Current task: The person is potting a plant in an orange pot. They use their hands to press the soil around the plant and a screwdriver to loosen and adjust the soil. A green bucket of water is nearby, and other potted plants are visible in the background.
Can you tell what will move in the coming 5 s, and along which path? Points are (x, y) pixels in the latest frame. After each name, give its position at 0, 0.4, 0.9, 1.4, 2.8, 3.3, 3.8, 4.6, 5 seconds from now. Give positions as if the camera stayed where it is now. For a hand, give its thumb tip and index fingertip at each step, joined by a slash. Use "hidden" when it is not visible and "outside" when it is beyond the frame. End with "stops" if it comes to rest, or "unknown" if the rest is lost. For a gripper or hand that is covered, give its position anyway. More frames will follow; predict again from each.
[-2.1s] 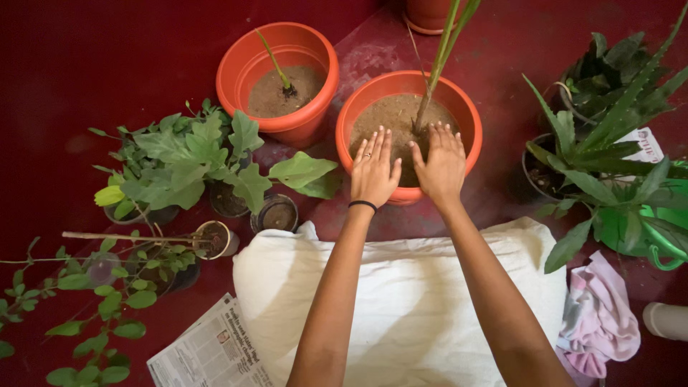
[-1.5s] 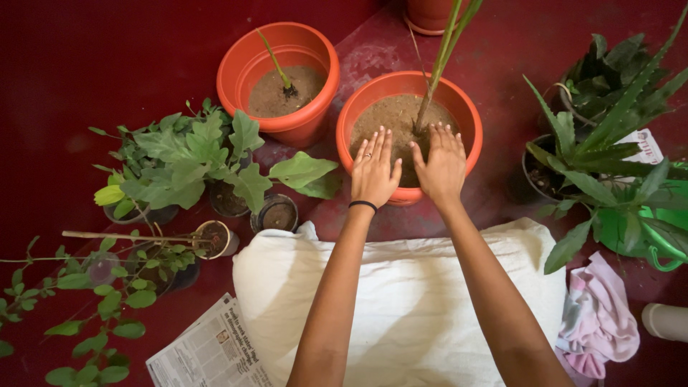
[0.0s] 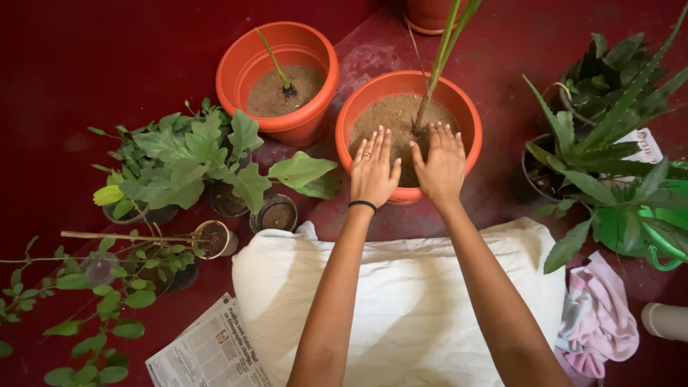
black pot with aloe and leafy plant: (555, 168) (555, 168) (555, 173) (546, 170) (492, 72) stops
pink cloth: (599, 317) (599, 317) (599, 317) (599, 317) (599, 317) (599, 317) (599, 317) (622, 256) (554, 168)
left hand: (398, 159)/(386, 129) (397, 161)/(386, 130) (396, 164)/(385, 132) (397, 164)/(384, 130) (403, 161)/(392, 130) (407, 166)/(395, 138) (395, 190)/(391, 173) (420, 189)/(417, 164) (424, 199)/(420, 171)
right hand: (412, 142)/(434, 123) (470, 156)/(485, 144) (555, 186)/(555, 185) (552, 187)/(561, 187) (457, 143)/(469, 125) (432, 164)/(442, 144) (418, 168)/(424, 158) (613, 272)/(623, 252) (569, 197)/(582, 182)

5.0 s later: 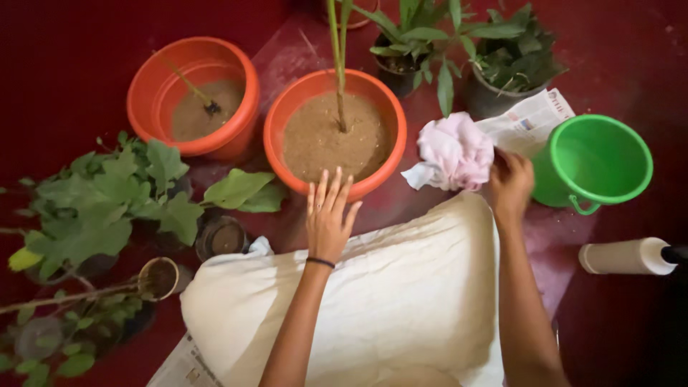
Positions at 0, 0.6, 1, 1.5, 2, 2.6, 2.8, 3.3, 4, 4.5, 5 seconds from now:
pink cloth: (453, 154) (430, 137) stops
blue-handled screwdriver: (566, 364) (566, 364) (558, 298) (427, 257) (404, 267) (408, 267) (418, 256) (454, 202) (480, 191) (484, 177) (496, 170)
green bucket: (593, 163) (593, 163) (593, 163) (593, 163) (609, 169) (523, 161) (505, 158) (491, 156) (493, 162) stops
folded newspaper sheet: (525, 124) (525, 124) (525, 124) (525, 124) (525, 124) (525, 124) (525, 124) (525, 124) (613, 128) (603, 94) (603, 94)
left hand: (357, 203)/(347, 176) (355, 204)/(357, 190) (383, 211)/(379, 191) (393, 214)/(410, 218) (383, 220)/(396, 236) (403, 217)/(416, 234) (418, 206)/(431, 225) (456, 161)/(469, 176) (490, 164)/(494, 170) (474, 157)/(478, 154) (479, 156)/(478, 151)
right hand: (498, 173)/(506, 156) (559, 341)/(567, 344) (552, 290)/(546, 285) (449, 233)/(433, 243) (557, 179)/(571, 182) (479, 182)/(490, 181) (457, 179)/(471, 179) (507, 128)/(515, 118) (611, 97)/(611, 93) (478, 141)/(477, 151) (490, 158)/(490, 153)

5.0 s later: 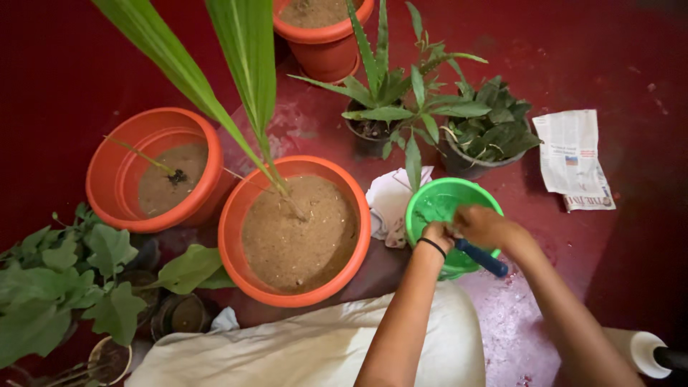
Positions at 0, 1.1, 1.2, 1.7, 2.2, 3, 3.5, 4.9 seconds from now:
blue-handled screwdriver: (462, 243) (452, 231) (404, 217) (334, 217) (336, 259) (302, 248) (300, 264) (278, 242)
left hand: (450, 217)/(449, 214) (415, 290)/(417, 278) (380, 306)/(383, 290) (217, 246)/(208, 232) (215, 248)/(205, 233) (221, 258)/(203, 237) (226, 262)/(208, 237) (199, 261)/(182, 245)
right hand: (457, 229)/(457, 222) (476, 244)/(469, 222) (434, 233)/(419, 210) (338, 219)/(339, 211) (336, 267)/(337, 253) (295, 262)/(296, 250) (290, 277)/(294, 264) (278, 266)/(265, 256)

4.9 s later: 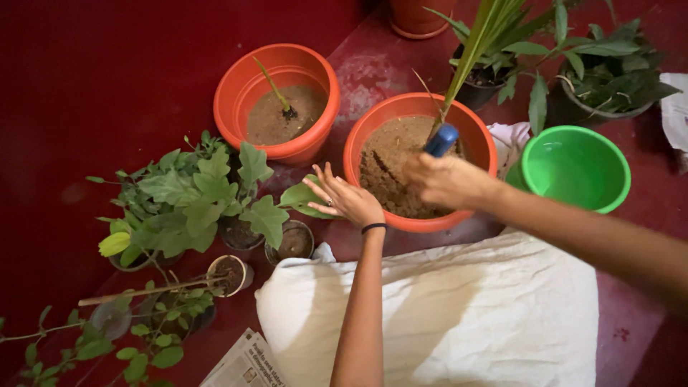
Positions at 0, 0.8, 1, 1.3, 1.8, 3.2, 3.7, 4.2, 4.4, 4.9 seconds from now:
blue-handled screwdriver: (428, 159) (398, 126) (378, 140) (414, 163) (517, 146) (519, 142) (538, 155) (537, 159) (537, 161) (515, 174)
left hand: (340, 179)/(327, 163) (344, 178)/(330, 159) (346, 178)/(331, 158) (344, 175)/(330, 161) (362, 166)/(346, 150) (388, 155)/(382, 147) (436, 143)/(436, 136) (436, 152)/(431, 140) (436, 149)/(432, 138) (436, 155)/(431, 144)
right hand: (426, 181)/(413, 173) (407, 150)/(405, 140) (381, 160)/(381, 150) (421, 185)/(409, 174) (508, 163)/(491, 151) (502, 154)/(491, 141) (536, 160)/(526, 143) (534, 159)/(527, 145) (533, 161)/(526, 146) (486, 165)/(489, 159)

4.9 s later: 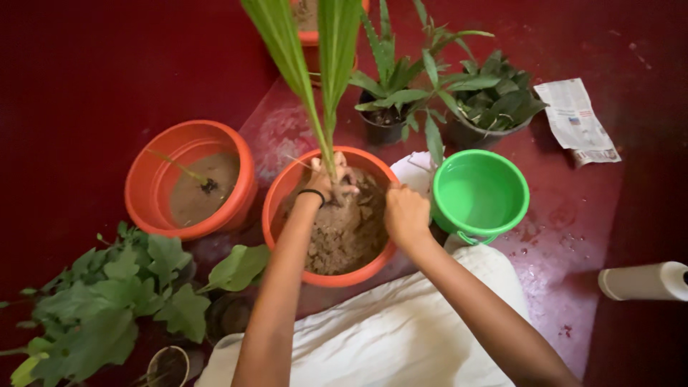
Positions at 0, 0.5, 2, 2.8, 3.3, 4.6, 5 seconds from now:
blue-handled screwdriver: (426, 202) (415, 213) hidden hidden (375, 287) (331, 334) (407, 348)
folded newspaper sheet: (576, 120) (606, 122) outside (314, 313) (318, 306) (317, 295) (312, 305)
left hand: (356, 194)/(350, 184) (360, 180)/(353, 181) (216, 283)/(218, 278) (313, 296)/(308, 292) (291, 292)/(285, 288) (309, 294)/(304, 294) (301, 292)/(292, 294)
right hand: (397, 199)/(398, 193) (589, 138)/(593, 141) (473, 339)/(446, 332) (374, 291)/(364, 286) (388, 289)/(371, 278) (325, 338)/(324, 337) (405, 356)/(392, 320)

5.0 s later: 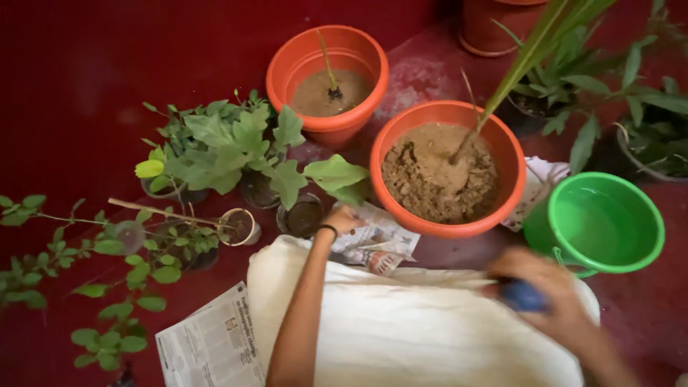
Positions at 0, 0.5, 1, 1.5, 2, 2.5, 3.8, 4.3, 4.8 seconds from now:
blue-handled screwdriver: (505, 290) (568, 171) (519, 141) (524, 107) (576, 102) (556, 132) (518, 136) (516, 177) (553, 175)
left hand: (368, 223)/(358, 222) (408, 157)/(400, 145) (399, 156)/(391, 141) (397, 151)/(389, 134) (397, 147)/(389, 133) (398, 146)/(388, 132) (399, 147)/(387, 132) (408, 162)/(406, 151) (435, 179)/(439, 177)
right hand: (489, 301)/(492, 265) (573, 160)/(577, 162) (532, 152)/(523, 130) (506, 124)/(493, 101) (560, 125)/(539, 95) (547, 156)/(527, 130) (513, 150)/(518, 140) (512, 197)/(515, 187) (562, 187)/(556, 165)

